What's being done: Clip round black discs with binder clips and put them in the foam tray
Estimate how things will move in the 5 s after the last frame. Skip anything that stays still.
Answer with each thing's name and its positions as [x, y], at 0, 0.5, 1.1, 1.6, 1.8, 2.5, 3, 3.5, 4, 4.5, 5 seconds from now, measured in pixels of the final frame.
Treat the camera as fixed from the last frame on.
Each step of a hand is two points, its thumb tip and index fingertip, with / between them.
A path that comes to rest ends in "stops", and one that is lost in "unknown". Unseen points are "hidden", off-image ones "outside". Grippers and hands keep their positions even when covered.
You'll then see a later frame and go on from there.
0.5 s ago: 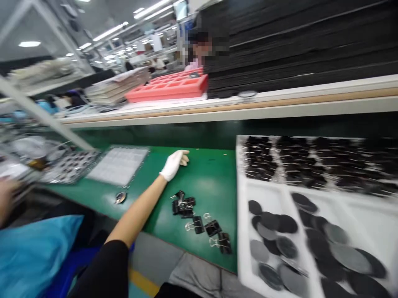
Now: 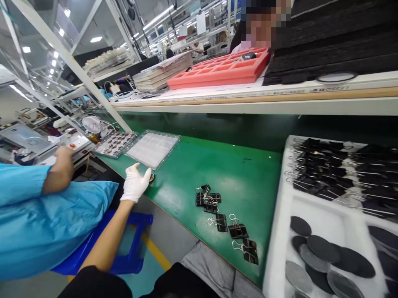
round metal-rimmed part: [150, 176] [180, 171] [228, 161] [229, 164] [229, 163] [229, 164] [228, 162] [230, 162] [229, 163] hidden hidden
black binder clip: [205, 190] [205, 190] [205, 190] [205, 190] [205, 190] [219, 169] [248, 169] [244, 167] stops
left hand: [150, 170]/[140, 164] [187, 176]/[183, 169] [231, 169]/[234, 153] [231, 168]/[230, 161] [231, 169]/[230, 161] [230, 167]/[228, 161] [230, 165]/[232, 150] [231, 165]/[233, 150] [231, 167]/[234, 151] [239, 171]/[239, 148] [240, 171]/[242, 153]

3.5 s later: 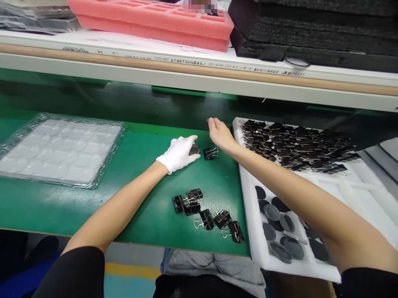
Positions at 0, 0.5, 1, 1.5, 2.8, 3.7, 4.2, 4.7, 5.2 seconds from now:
round black disc: [194, 149] [194, 151] [201, 154] [202, 153] [196, 152] [200, 153] [198, 153] [196, 154] [195, 152]
black binder clip: [209, 154] [207, 155] [208, 155] [209, 153] [189, 150] [194, 153] [192, 154] stops
black binder clip: [195, 195] [195, 195] [195, 195] [195, 195] [195, 195] [206, 153] [205, 145] [203, 154] [202, 153]
left hand: [197, 155]/[196, 138] [197, 156]/[197, 138] [207, 159]/[203, 135] [208, 160]/[206, 140] [194, 157]/[194, 146] [201, 159]/[198, 149] [196, 142]/[194, 137] [189, 148]/[186, 144] [186, 149]/[184, 145]
right hand: [209, 119]/[205, 124] [207, 126]/[209, 121] [212, 124]/[211, 123] [214, 122]/[210, 122] [213, 139]/[205, 132] [209, 125]/[204, 126] [202, 137]/[201, 136] [202, 157]/[207, 158] [201, 154]/[201, 152]

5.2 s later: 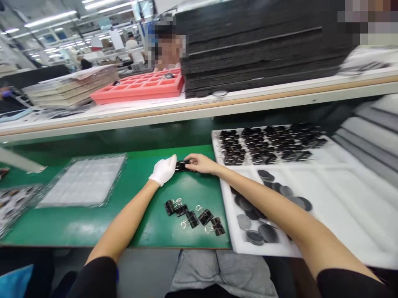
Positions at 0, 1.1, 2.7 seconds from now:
round black disc: [182, 166] [340, 141] hidden
black binder clip: [178, 166] [331, 142] hidden
black binder clip: [186, 165] [351, 141] hidden
left hand: [174, 164]/[174, 162] [173, 159]/[174, 155] [102, 189]/[106, 187]
right hand: [185, 166]/[185, 165] [337, 143]/[335, 137] unknown

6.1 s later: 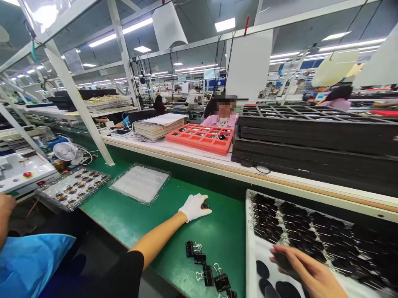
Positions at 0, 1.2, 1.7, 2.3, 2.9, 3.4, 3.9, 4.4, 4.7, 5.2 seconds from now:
round metal-rimmed part: [205, 204] [212, 212] [213, 213] [211, 212] [209, 207] [209, 209] [210, 211] hidden hidden hidden
black binder clip: [200, 258] [200, 258] [200, 258] [208, 255] [223, 219] [224, 219] [224, 221] [225, 221] [223, 218] [210, 202]
black binder clip: [190, 248] [190, 248] [190, 248] [190, 248] [190, 248] [190, 248] [190, 248] [190, 248] [190, 248] [208, 238]
left hand: [211, 212]/[207, 198] [215, 221]/[217, 202] [215, 218]/[217, 202] [214, 217]/[215, 200] [213, 211]/[212, 194] [214, 218]/[214, 197] [213, 218]/[211, 209] [218, 220]/[216, 212] [217, 221]/[217, 211] [212, 219]/[212, 203]

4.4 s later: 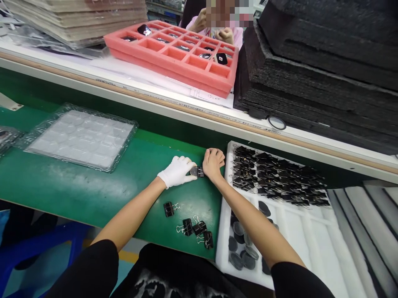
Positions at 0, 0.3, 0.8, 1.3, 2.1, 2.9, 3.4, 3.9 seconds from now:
round black disc: [194, 171] [192, 171] [191, 164] [191, 167] [195, 172] [196, 172] [192, 169] [223, 176]
black binder clip: [200, 172] [200, 171] [187, 158] [184, 166] [189, 170] [190, 170] [185, 166] [211, 173]
black binder clip: [169, 209] [169, 209] [185, 195] [200, 174] [201, 174] [202, 172] [198, 169] [227, 174]
left hand: [195, 177]/[194, 168] [195, 178]/[195, 167] [190, 177]/[190, 161] [186, 171]/[185, 162] [188, 175]/[189, 167] [191, 177]/[192, 167] [184, 163]/[182, 164] unknown
right hand: [208, 151]/[207, 152] [206, 149]/[206, 147] [189, 194]/[185, 193] [199, 159]/[200, 157] [207, 151]/[203, 149] [211, 148]/[205, 147] [196, 175]/[195, 170] [228, 179]/[225, 174]

